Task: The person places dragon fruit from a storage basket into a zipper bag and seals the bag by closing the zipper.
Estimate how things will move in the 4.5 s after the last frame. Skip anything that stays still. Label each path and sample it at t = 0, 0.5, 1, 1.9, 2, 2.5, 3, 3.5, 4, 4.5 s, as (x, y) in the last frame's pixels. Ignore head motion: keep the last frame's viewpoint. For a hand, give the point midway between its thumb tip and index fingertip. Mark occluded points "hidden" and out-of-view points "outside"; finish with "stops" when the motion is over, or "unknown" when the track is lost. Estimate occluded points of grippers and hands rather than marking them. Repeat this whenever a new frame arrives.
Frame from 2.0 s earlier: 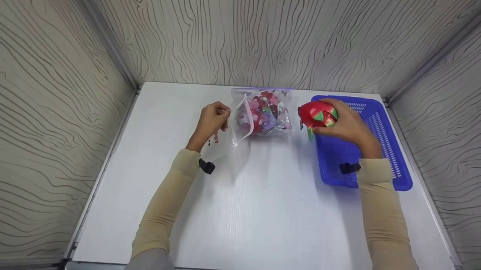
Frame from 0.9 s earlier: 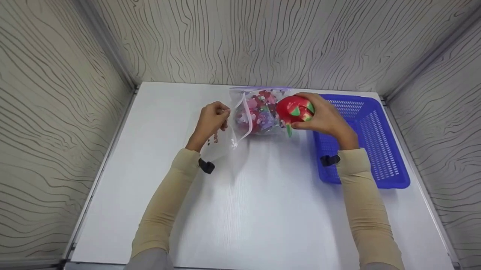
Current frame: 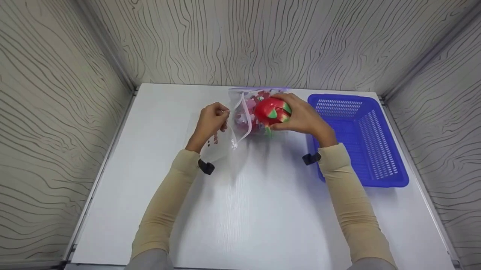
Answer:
red dragon fruit with green leaves: (272, 112) (261, 115) (257, 116) (250, 124) (249, 124) (246, 125) (244, 128) (243, 127) (241, 130) (236, 135)
clear zipper bag with pink zip and red lettering: (225, 133) (225, 134) (225, 135) (223, 137) (222, 137) (211, 138) stops
left hand: (235, 119) (235, 119) (236, 119) (238, 120) (238, 120) (240, 121) (241, 123) stops
right hand: (276, 119) (267, 121) (262, 123) (255, 130) (254, 131) (251, 134) (246, 135) (249, 132) (247, 135) (246, 139)

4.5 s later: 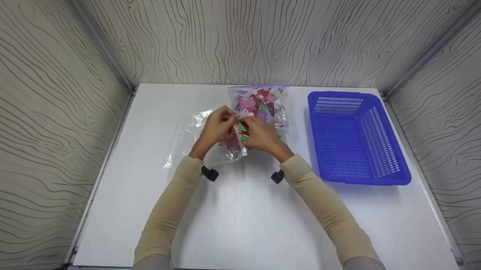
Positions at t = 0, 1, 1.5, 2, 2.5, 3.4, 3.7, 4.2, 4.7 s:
red dragon fruit with green leaves: (236, 135) (232, 140) (232, 140) (232, 141) (232, 144) (238, 149) stops
left hand: (243, 123) (241, 123) (239, 124) (237, 125) (238, 129) (242, 124) (245, 126) (249, 132) (250, 136)
right hand: (246, 138) (242, 142) (242, 143) (246, 146) (248, 148) (249, 175) (246, 179) (248, 183) (249, 183)

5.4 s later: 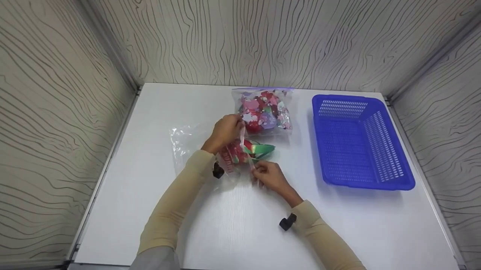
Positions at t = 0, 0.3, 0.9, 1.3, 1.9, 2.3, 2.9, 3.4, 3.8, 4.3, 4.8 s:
red dragon fruit with green leaves: (242, 151) (240, 152) (237, 154) (234, 157) (234, 158) (236, 158) (237, 155) (243, 151) (250, 145) stops
clear zipper bag with pink zip and red lettering: (215, 153) (222, 158) (225, 162) (227, 162) (232, 158) (236, 155) (241, 146) (246, 139) (251, 133) (257, 132) (256, 135)
left hand: (249, 130) (247, 126) (243, 123) (240, 121) (238, 117) (237, 114) (231, 108) (226, 105) (222, 104) (225, 106) (224, 112)
right hand: (258, 178) (263, 173) (267, 167) (270, 163) (273, 158) (275, 150) (279, 140) (289, 134) (298, 127) (309, 119) (307, 119)

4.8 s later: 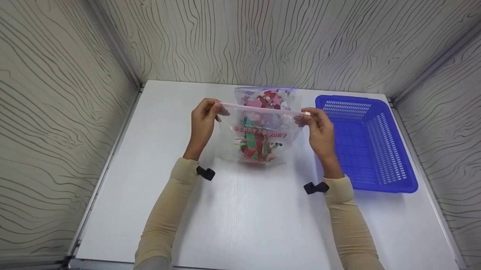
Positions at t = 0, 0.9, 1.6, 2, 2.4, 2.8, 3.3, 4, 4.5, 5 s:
left hand: (227, 111) (231, 97) (304, 104) (309, 117) (306, 116) (305, 116) (300, 115) (290, 113) (284, 112) (273, 112)

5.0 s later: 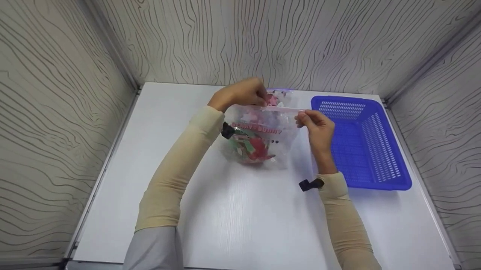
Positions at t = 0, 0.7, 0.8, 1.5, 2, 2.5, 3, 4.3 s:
red dragon fruit with green leaves: (253, 147) (256, 147) (256, 148) (259, 148) (263, 148) stops
clear zipper bag with pink zip and red lettering: (259, 135) (262, 135) (262, 135) (265, 135) (269, 136) (271, 135) (273, 135) (275, 136)
left hand: (270, 112) (266, 111) (265, 111) (259, 111) (255, 111) (251, 109) stops
right hand: (307, 120) (312, 120) (312, 120) (318, 119) (321, 120) (323, 120) (325, 120) (327, 121)

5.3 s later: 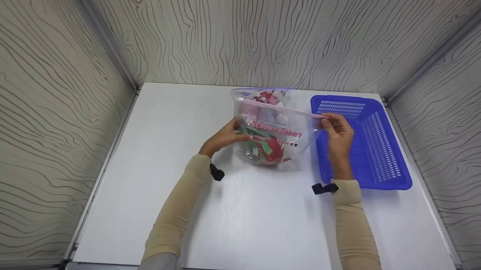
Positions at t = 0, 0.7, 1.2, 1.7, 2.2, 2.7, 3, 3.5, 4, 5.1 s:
red dragon fruit with green leaves: (267, 149) (267, 149) (269, 149) (267, 150) (266, 152) (265, 152) (263, 150) (253, 139) (240, 128) (213, 120)
clear zipper bag with pink zip and red lettering: (274, 134) (275, 134) (273, 135) (270, 133) (269, 132) (269, 131) (268, 128) (257, 116) (242, 108) (214, 101)
left hand: (255, 132) (254, 140) (254, 145) (251, 147) (251, 146) (252, 143) (253, 144) (243, 134) (228, 125) (199, 118)
right hand: (328, 123) (307, 139) (293, 151) (289, 152) (286, 154) (285, 152) (285, 150) (280, 141) (269, 132) (240, 123)

